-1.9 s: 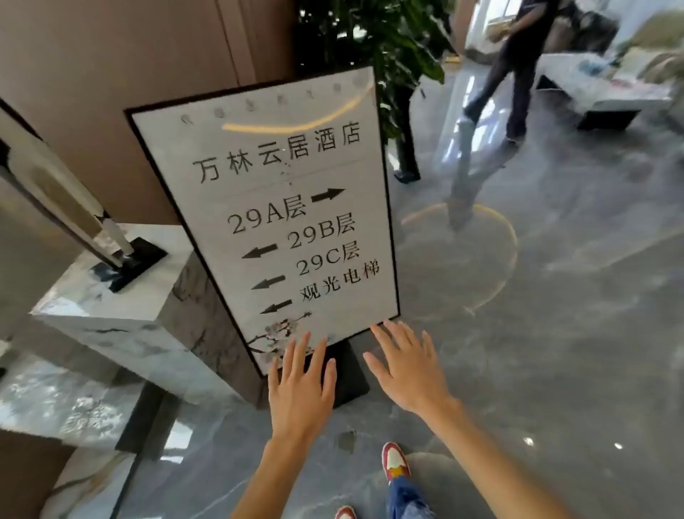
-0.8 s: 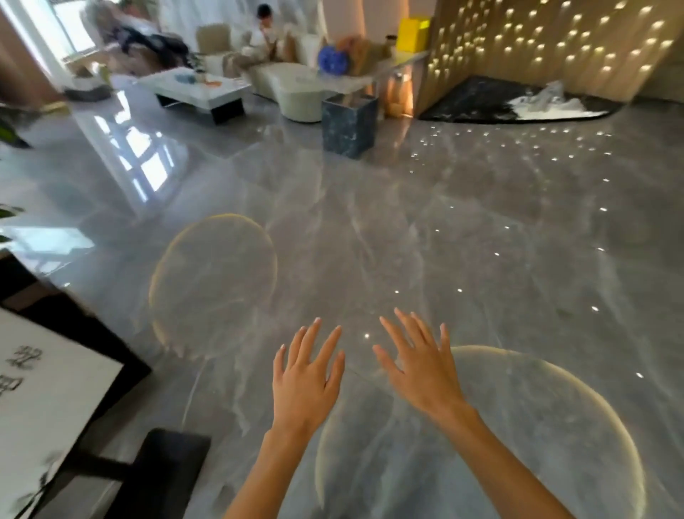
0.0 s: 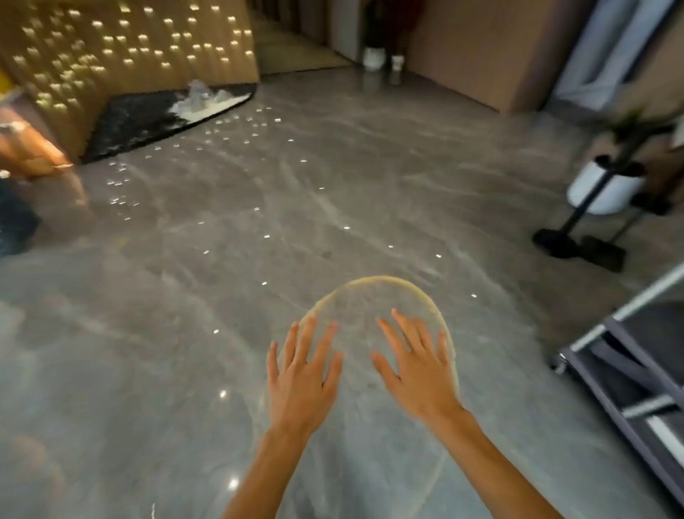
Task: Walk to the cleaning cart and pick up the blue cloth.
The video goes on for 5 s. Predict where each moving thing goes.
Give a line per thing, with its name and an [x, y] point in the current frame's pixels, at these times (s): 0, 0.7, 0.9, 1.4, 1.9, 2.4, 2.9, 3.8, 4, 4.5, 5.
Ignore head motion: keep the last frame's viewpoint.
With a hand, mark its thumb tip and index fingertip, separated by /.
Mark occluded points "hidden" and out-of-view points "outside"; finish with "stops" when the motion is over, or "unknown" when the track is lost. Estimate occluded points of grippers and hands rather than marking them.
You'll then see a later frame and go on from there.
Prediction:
left hand: [336, 354]/[330, 323] [545, 362]/[550, 335] [624, 371]/[627, 344] outside outside outside outside outside outside outside outside
right hand: [375, 354]/[383, 320] [602, 386]/[629, 373] outside outside outside outside outside outside outside outside outside

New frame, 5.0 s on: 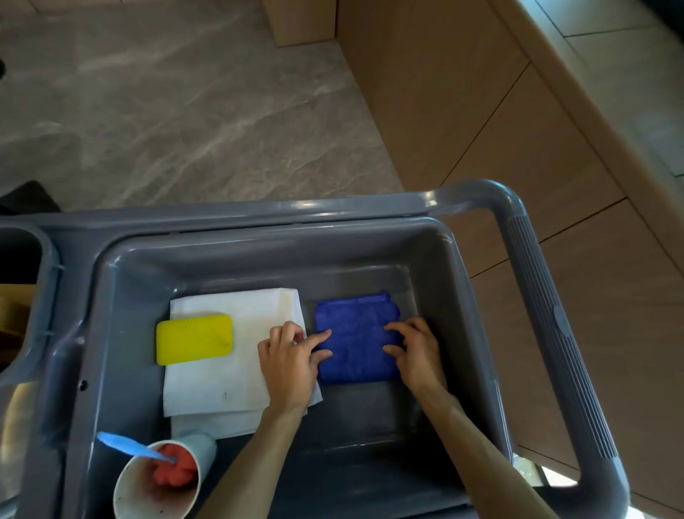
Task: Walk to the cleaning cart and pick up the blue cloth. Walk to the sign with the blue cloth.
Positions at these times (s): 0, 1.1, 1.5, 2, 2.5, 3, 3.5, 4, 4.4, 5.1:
blue cloth: [358, 338] [358, 341] [369, 330] [391, 284] [392, 235] outside hidden hidden hidden hidden
left hand: [328, 354]/[322, 337] [307, 342]/[313, 335] [309, 331]/[311, 325] [285, 258]/[287, 210] unknown
right hand: [391, 347]/[387, 332] [402, 336]/[397, 325] [433, 316]/[420, 306] [495, 263]/[484, 247] [595, 156]/[580, 129] [174, 211]/[151, 201] unknown

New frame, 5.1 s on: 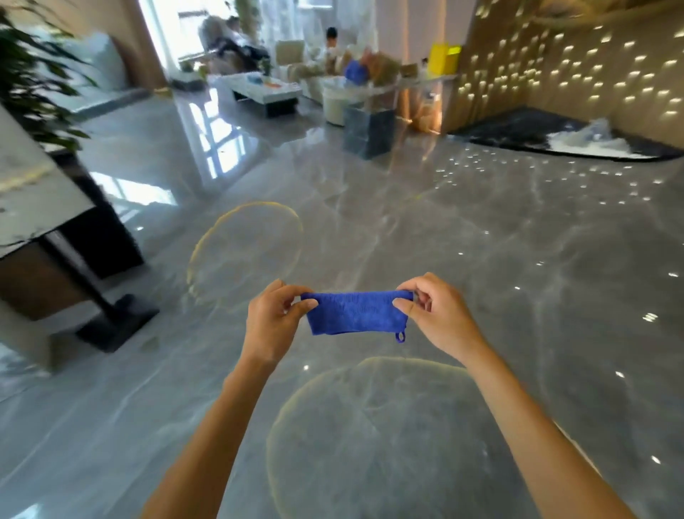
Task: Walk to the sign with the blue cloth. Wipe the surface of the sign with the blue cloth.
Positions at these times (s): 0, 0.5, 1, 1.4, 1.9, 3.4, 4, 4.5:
blue cloth: [358, 312] [210, 279] [106, 244] [95, 210] [74, 177] outside outside outside
left hand: [308, 301]/[311, 295] [159, 286]/[161, 281] [56, 253]/[57, 247] [52, 219]/[53, 213] [38, 186]/[39, 177] outside outside outside
right hand: [399, 304]/[397, 300] [244, 260]/[242, 257] [140, 224]/[138, 225] [122, 195]/[116, 193] [96, 164]/[92, 162] outside outside outside

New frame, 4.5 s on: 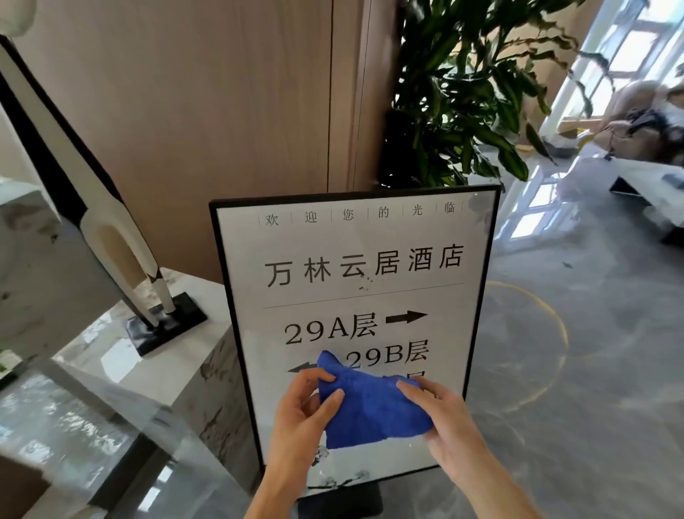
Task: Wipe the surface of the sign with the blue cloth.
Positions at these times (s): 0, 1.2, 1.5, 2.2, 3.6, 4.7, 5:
blue cloth: [372, 406] [361, 422] [359, 413] [362, 421] [423, 373] [443, 309] [433, 301]
left hand: [340, 392]/[335, 383] [332, 395]/[333, 382] [331, 388]/[331, 375] [338, 393]/[339, 381] [250, 333]/[228, 301] [258, 344]/[248, 317] [255, 347]/[249, 319]
right hand: [395, 390]/[398, 379] [377, 401]/[358, 396] [377, 396]/[359, 389] [372, 413]/[359, 402] [445, 352]/[428, 338] [447, 287]/[448, 286] [430, 285]/[455, 278]

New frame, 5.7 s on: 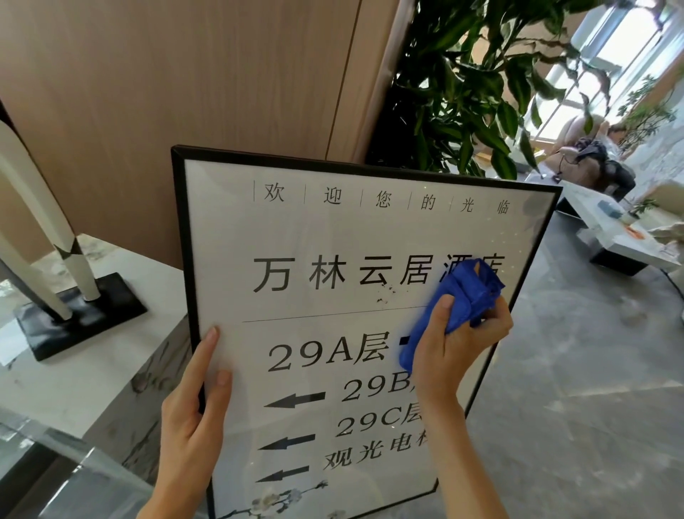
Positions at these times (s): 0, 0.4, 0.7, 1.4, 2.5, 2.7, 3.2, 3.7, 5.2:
blue cloth: [453, 306] [412, 292] [392, 289] [419, 278] [478, 287] [468, 274] [302, 264] [389, 271] [319, 396]
left hand: [221, 375]/[214, 333] [218, 377]/[209, 335] [235, 379]/[212, 330] [212, 367]/[215, 331] [208, 370]/[215, 328] [210, 371]/[212, 330] [223, 377]/[216, 329] [245, 387]/[216, 336] [236, 408]/[211, 377]
right hand: [447, 296]/[480, 281] [394, 288]/[413, 265] [371, 282]/[390, 255] [408, 269]/[435, 253] [475, 281]/[506, 278] [458, 263]/[489, 253] [269, 272]/[290, 230] [378, 265]/[387, 251] [294, 409]/[304, 381]

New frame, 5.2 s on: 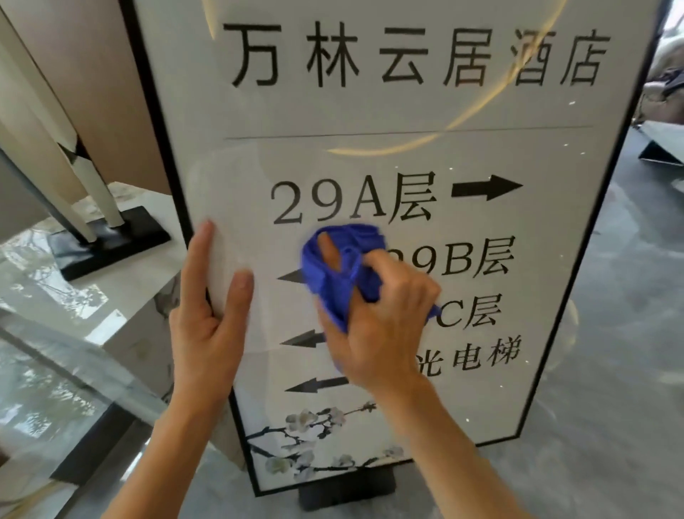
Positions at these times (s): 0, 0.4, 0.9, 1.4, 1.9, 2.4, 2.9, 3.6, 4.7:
blue cloth: [348, 273] [541, 266] [367, 328] [473, 322] [474, 376] [297, 442] [525, 411] [346, 389] [370, 287]
left hand: [242, 277]/[203, 227] [239, 276]/[199, 230] [241, 277]/[205, 232] [244, 292]/[211, 251] [254, 356]/[231, 320] [251, 352]/[232, 324] [252, 351]/[233, 320] [251, 355]/[228, 320] [243, 277]/[238, 229]
right hand: [317, 287]/[328, 257] [535, 255]/[567, 251] [351, 316]/[359, 338] [468, 309]/[476, 326] [462, 366]/[490, 355] [285, 442]/[284, 409] [513, 407]/[523, 393] [344, 385]/[328, 358] [349, 304]/[346, 260]

